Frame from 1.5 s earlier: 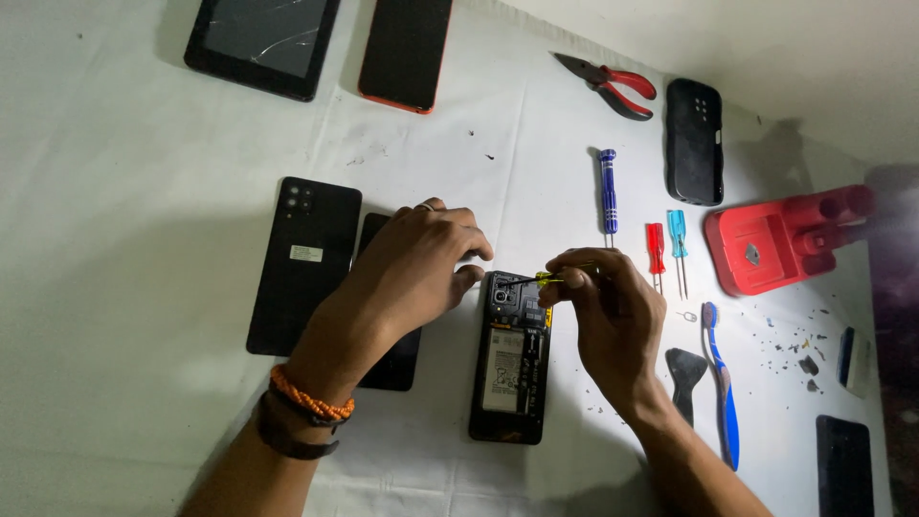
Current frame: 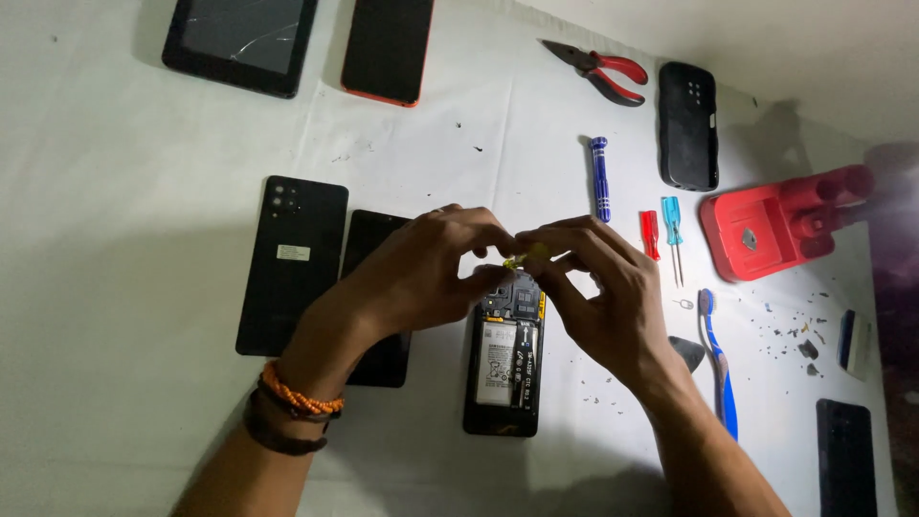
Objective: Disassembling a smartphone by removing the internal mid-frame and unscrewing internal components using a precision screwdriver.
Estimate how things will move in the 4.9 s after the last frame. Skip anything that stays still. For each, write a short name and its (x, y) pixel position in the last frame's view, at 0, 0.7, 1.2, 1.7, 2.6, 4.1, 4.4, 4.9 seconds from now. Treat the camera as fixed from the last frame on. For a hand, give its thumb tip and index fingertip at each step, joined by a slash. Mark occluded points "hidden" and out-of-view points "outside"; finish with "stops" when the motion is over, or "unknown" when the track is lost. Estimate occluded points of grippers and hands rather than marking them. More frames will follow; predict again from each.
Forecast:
yellow precision screwdriver: (524, 258) (523, 267) (525, 257) (519, 264) (519, 282) (518, 278) (516, 280) (523, 274)
left hand: (505, 273)/(512, 271) (516, 286)/(521, 269) (506, 276)/(508, 276) (498, 277)/(508, 284) (484, 281)/(482, 274) (479, 280)/(481, 273) (477, 280)/(482, 275) (476, 277)/(491, 270)
right hand: (522, 262)/(523, 251) (529, 269)/(525, 252) (519, 268)/(526, 248) (521, 271)/(524, 254) (524, 284)/(524, 269) (521, 280)/(525, 264) (517, 282)/(523, 269) (521, 269)/(532, 256)

